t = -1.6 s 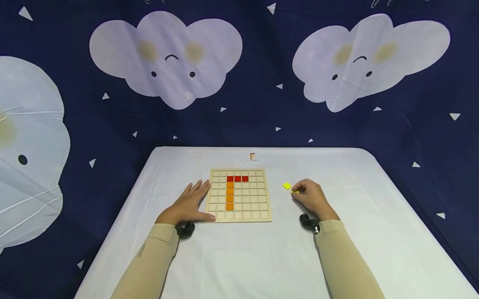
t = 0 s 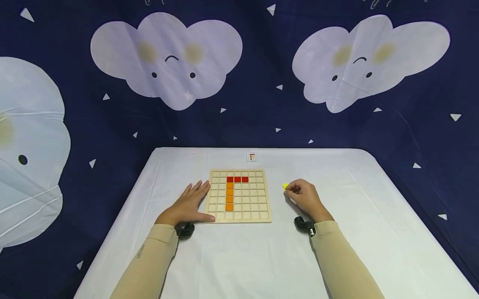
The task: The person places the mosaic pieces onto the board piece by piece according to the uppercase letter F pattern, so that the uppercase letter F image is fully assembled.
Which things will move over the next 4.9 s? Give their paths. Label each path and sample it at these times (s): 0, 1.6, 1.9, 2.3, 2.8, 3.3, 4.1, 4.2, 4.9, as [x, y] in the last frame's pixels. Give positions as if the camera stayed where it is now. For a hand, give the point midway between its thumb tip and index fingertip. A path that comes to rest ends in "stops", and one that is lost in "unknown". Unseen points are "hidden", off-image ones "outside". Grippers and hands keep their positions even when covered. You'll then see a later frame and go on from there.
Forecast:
yellow mosaic tile: [287, 190] [256, 187] [253, 187] [246, 187] [239, 191] stops
right hand: [287, 191] [255, 188] [252, 189] [245, 188] [238, 192] [236, 194] [237, 197] [239, 197] [282, 186]

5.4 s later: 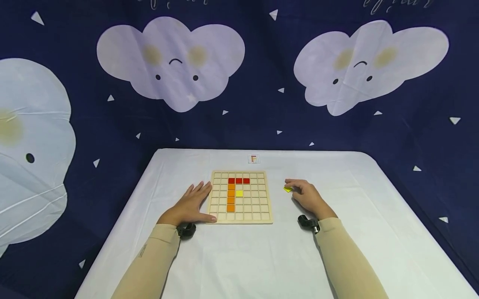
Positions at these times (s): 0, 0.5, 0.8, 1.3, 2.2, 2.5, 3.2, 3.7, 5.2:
yellow mosaic tile: [288, 189] [288, 190] [287, 191] [287, 191] [287, 191] [287, 191] [285, 191] [276, 188] [246, 193]
right hand: [291, 191] [289, 190] [289, 191] [289, 191] [288, 191] [288, 191] [286, 190] [276, 188] [248, 197]

